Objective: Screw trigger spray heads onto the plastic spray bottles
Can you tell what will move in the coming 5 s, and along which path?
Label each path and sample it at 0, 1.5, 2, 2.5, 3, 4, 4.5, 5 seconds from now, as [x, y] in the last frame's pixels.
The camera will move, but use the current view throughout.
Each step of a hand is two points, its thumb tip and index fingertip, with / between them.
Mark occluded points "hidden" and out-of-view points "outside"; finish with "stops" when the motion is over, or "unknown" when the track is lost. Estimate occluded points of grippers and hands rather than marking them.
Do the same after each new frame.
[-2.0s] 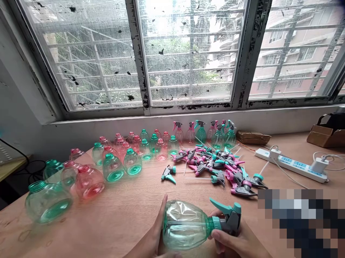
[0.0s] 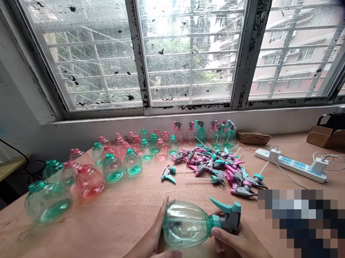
left hand: [178, 251]/[166, 196] [178, 240]/[169, 195] [180, 247]/[166, 196] [179, 246]/[166, 196] [178, 245]/[167, 196] [176, 247]/[167, 197] stops

